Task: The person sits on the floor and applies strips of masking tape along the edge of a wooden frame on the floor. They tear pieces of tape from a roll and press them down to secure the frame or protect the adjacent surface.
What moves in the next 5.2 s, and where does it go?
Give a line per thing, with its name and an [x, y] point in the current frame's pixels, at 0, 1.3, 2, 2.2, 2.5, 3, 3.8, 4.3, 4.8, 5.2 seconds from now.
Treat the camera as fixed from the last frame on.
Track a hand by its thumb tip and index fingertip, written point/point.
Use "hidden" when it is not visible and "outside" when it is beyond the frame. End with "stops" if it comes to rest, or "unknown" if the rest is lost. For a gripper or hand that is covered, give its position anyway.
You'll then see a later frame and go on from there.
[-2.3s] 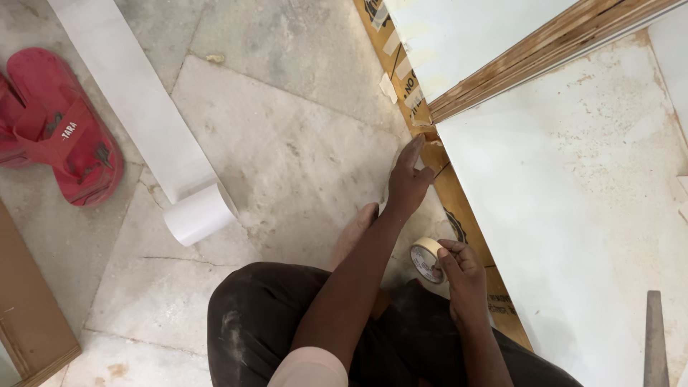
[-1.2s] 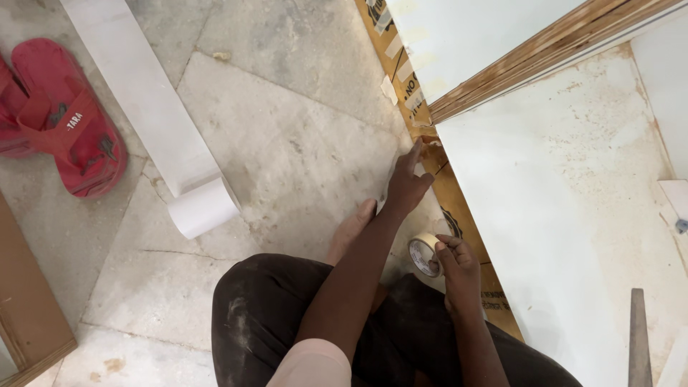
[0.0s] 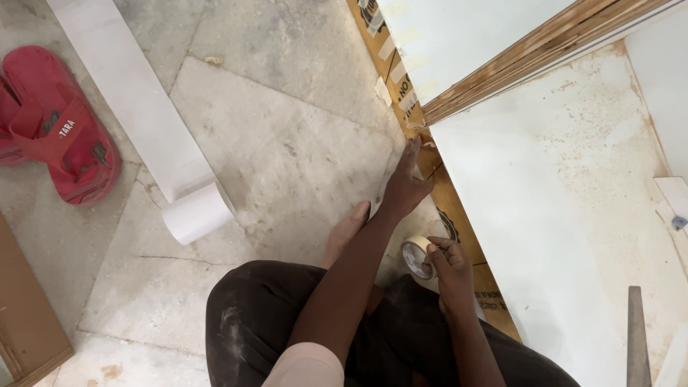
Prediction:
masking tape roll: [418, 257] [417, 256] [443, 235] [448, 234] [452, 235] [455, 239] [457, 258] [476, 248] [484, 250] [482, 251]
left hand: [429, 181]/[416, 133] [427, 166]/[418, 131] [432, 183]/[430, 191] [430, 205]/[417, 207] [432, 195]/[434, 197] [452, 215]/[449, 201] [463, 234]/[467, 235] [472, 239]/[469, 230] [481, 262]/[478, 244] [472, 259]/[471, 249]
right hand: [430, 246]/[428, 240] [429, 244]/[426, 239] [446, 254]/[456, 237] [451, 258]/[460, 244] [453, 264]/[465, 256] [452, 267]/[465, 261] [471, 260]/[470, 237] [454, 267]/[473, 259] stops

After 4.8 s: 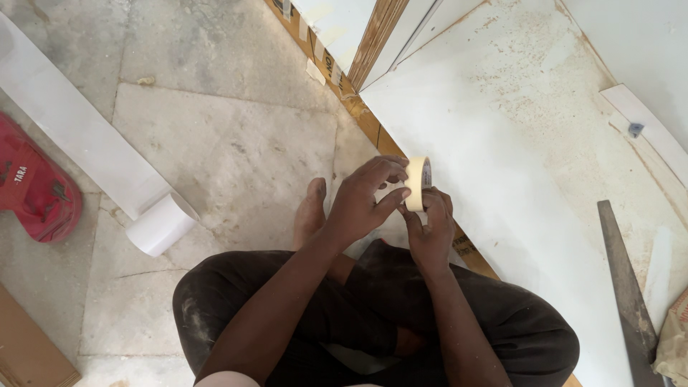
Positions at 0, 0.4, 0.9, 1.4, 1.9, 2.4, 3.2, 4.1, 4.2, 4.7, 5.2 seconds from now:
masking tape roll: [417, 183] [419, 185] [420, 185] [421, 185] [418, 184] [413, 189] [379, 197] [377, 190] [374, 186] [365, 177] [363, 184]
left hand: [408, 192]/[403, 176] [404, 193]/[402, 184] [405, 191]/[401, 181] [405, 189]/[399, 178] [397, 182]/[397, 179] [390, 182]/[388, 178] [376, 168]/[364, 167] [375, 164]/[363, 164] [371, 160]/[361, 160] [362, 153]/[353, 153] [364, 155]/[354, 155]
right hand: [403, 207]/[411, 200] [403, 206]/[413, 200] [402, 207]/[414, 200] [401, 206]/[416, 200] [400, 204]/[414, 202] [388, 211]/[409, 197] [391, 118]/[367, 97] [402, 128]/[379, 117] [404, 132]/[381, 120] [407, 139]/[393, 130] [391, 158]/[386, 128]

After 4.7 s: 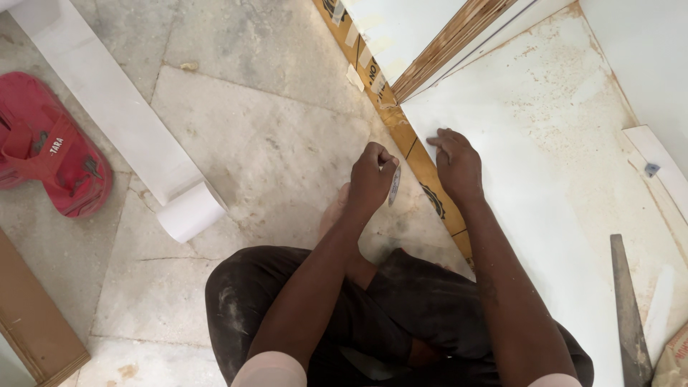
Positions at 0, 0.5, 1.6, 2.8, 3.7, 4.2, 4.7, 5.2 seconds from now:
left hand: [395, 159]/[385, 158] [396, 161]/[386, 160] [402, 153]/[392, 152] [394, 135]/[395, 136] [399, 137]/[398, 139] [404, 135]/[405, 136] stops
right hand: [441, 151]/[429, 140] [421, 168]/[421, 137] [406, 191]/[411, 184] [445, 118]/[443, 113] [423, 125]/[440, 127] [430, 118]/[444, 122] stops

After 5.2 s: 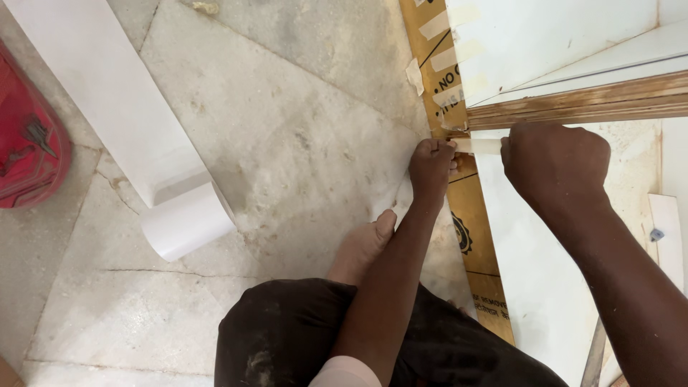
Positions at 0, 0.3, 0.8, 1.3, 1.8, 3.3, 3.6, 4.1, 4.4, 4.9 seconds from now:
masking tape roll: hidden [582, 136] [574, 132] hidden hidden [546, 295] [524, 286] [521, 283] [510, 277] [506, 271]
strip of masking tape: [477, 146] [479, 143] [476, 140] [481, 135] [472, 130] [437, 128] stops
left hand: [453, 143]/[451, 147] [454, 141]/[445, 143] [446, 143]/[442, 144] [467, 152]/[452, 139] [476, 142]/[450, 138] [486, 151]/[435, 131] [473, 172]/[427, 134] [466, 178]/[423, 134] [449, 166]/[426, 128] [427, 159]/[412, 123]
right hand: [515, 145]/[531, 164] [525, 144]/[533, 165] [518, 131]/[535, 158] [518, 119]/[538, 137] [502, 112]/[516, 124] [569, 286]/[569, 279] [545, 276]/[542, 269] [541, 270]/[539, 263] [528, 268]/[527, 259] [519, 263]/[519, 256]

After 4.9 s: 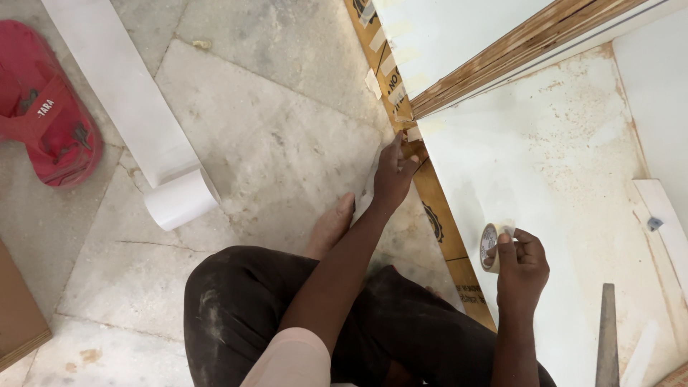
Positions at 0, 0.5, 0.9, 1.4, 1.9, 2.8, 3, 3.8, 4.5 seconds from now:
masking tape roll: [495, 247] [494, 249] [495, 247] [492, 244] [487, 245] [434, 251] [433, 251] [440, 255] [427, 250]
left hand: [415, 160]/[400, 134] [406, 165]/[407, 135] [399, 161]/[389, 139] [413, 174]/[394, 135] [401, 163]/[388, 134] [398, 169]/[382, 131] [399, 172]/[384, 130] [396, 169]/[392, 163] [430, 230]/[425, 224]
right hand: [503, 236]/[506, 233] [503, 238]/[505, 234] [504, 234]/[506, 232] [500, 232]/[502, 230] [495, 233]/[497, 230] [434, 247]/[437, 235] [431, 246]/[434, 235] [437, 252]/[442, 239] [430, 242]/[430, 232]

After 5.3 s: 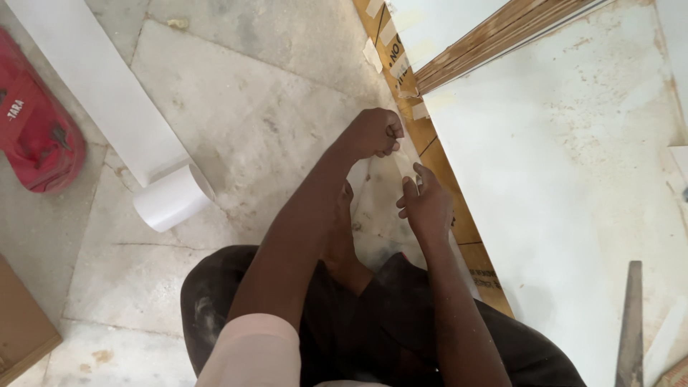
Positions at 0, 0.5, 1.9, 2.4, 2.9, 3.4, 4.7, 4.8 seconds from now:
masking tape roll: [413, 191] [426, 167] [359, 179] [347, 187] [335, 196] [386, 238] [516, 287] [547, 296]
left hand: [396, 142]/[399, 134] [400, 131]/[400, 123] [337, 118]/[329, 103] [299, 125]/[292, 117] [312, 161]/[303, 136] [381, 224]/[363, 157] [509, 253]/[520, 246] [557, 268]/[561, 260]
right hand: [405, 179]/[415, 166] [407, 170]/[408, 152] [355, 172]/[347, 145] unknown

